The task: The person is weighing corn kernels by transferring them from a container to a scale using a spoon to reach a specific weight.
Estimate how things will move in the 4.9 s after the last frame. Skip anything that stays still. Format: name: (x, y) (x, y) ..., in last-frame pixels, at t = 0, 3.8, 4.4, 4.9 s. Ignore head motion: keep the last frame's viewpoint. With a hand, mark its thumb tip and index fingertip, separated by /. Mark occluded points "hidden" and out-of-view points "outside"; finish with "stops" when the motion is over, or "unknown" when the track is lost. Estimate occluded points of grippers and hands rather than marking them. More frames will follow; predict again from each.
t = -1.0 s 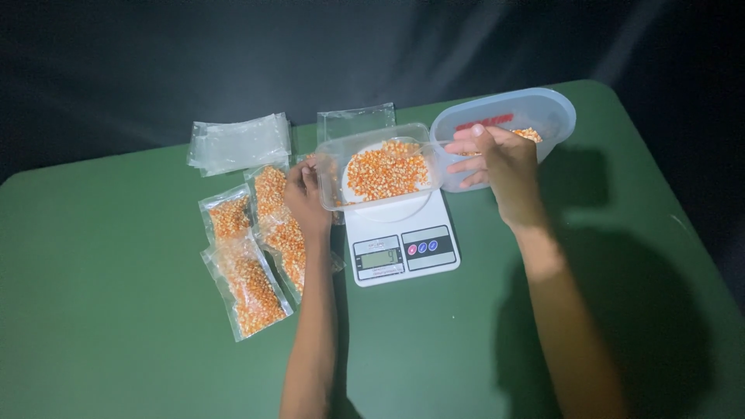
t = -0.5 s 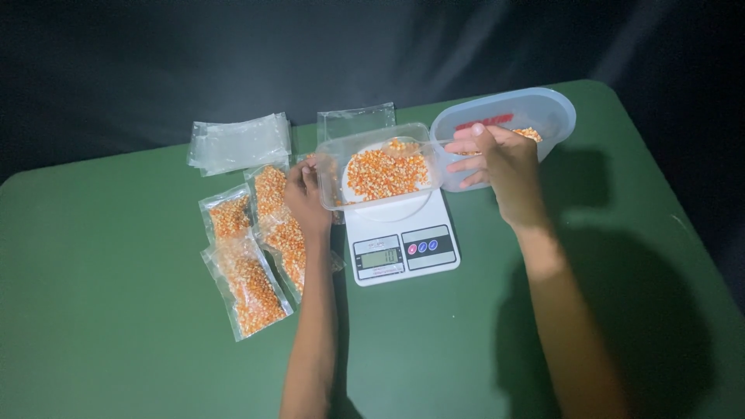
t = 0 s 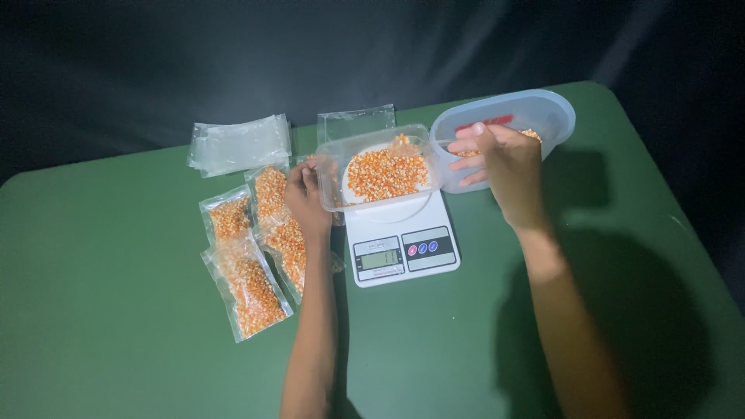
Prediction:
left hand: (306, 168)/(316, 163) (298, 206)/(309, 202) (298, 167)/(310, 158) (307, 161)/(318, 155)

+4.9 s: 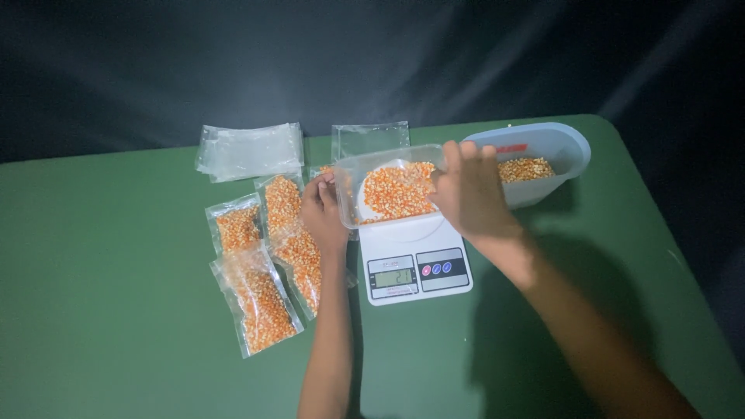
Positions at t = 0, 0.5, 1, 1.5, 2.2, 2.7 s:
clear plastic spoon: hidden hidden hidden hidden (563, 151) (533, 152)
right hand: (439, 195)/(447, 183) (464, 163)/(472, 177) (537, 163)/(533, 162) (552, 165)/(667, 111) (590, 147)/(589, 141) (556, 144)/(554, 139)

